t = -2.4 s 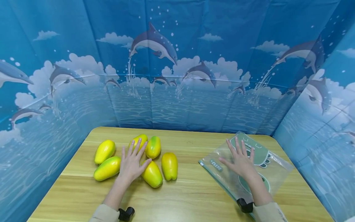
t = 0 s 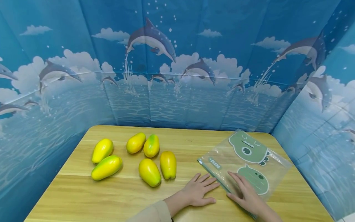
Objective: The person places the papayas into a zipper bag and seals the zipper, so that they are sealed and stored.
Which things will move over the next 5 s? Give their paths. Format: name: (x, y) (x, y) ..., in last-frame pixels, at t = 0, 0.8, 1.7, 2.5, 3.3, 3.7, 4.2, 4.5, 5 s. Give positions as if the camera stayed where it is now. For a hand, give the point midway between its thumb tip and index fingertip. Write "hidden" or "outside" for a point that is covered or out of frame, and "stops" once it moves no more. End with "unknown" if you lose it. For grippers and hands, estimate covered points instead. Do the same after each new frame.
right hand: (233, 182) (235, 187) (241, 193) (243, 195) (245, 190) (245, 187) (244, 188) (242, 187) (241, 185)

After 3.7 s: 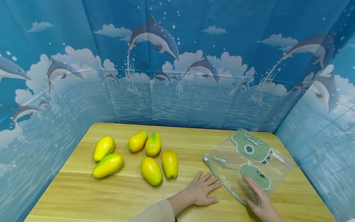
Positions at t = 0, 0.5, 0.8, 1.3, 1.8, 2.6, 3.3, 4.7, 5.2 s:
yellow-green papaya: (108, 166) (108, 166) (108, 166) (108, 166) (108, 166) (108, 166) (108, 165) (111, 162) (126, 154)

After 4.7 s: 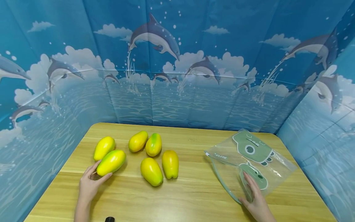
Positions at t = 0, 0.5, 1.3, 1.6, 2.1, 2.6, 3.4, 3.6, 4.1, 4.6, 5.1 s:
yellow-green papaya: (111, 163) (126, 154) (158, 152) (168, 153) (184, 160) (196, 166) (214, 175) (218, 176) (225, 177) (230, 177) (232, 175)
left hand: (112, 167) (127, 158) (158, 155) (168, 156) (184, 161) (198, 168) (216, 175) (220, 177) (227, 178) (233, 178) (237, 176)

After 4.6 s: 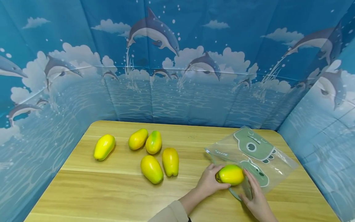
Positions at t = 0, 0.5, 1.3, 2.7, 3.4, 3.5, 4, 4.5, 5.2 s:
yellow-green papaya: (230, 175) (233, 173) (236, 171) (240, 169) stops
left hand: (234, 176) (237, 173) (236, 172) (239, 170) (240, 172) (240, 172) (237, 170) (217, 167) (174, 155)

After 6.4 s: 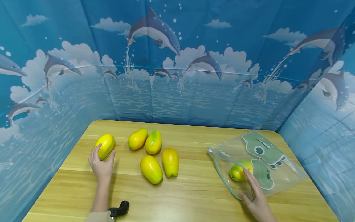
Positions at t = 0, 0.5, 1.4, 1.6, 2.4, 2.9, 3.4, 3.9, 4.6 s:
yellow papaya: (104, 147) (104, 147) (104, 147) (104, 146) (115, 140) (135, 138) (159, 140) (180, 148) (203, 163)
left hand: (113, 148) (106, 150) (107, 151) (107, 151) (117, 145) (136, 142) (159, 144) (180, 151) (203, 165)

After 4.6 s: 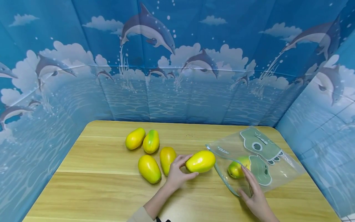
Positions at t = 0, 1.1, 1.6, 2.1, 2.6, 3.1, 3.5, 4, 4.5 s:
yellow papaya: (201, 162) (215, 170) (220, 169) (226, 171) (228, 169) (231, 168) (234, 168) (236, 167) (238, 166)
left hand: (201, 164) (217, 170) (221, 170) (228, 171) (230, 168) (231, 169) (234, 168) (235, 168) (237, 167)

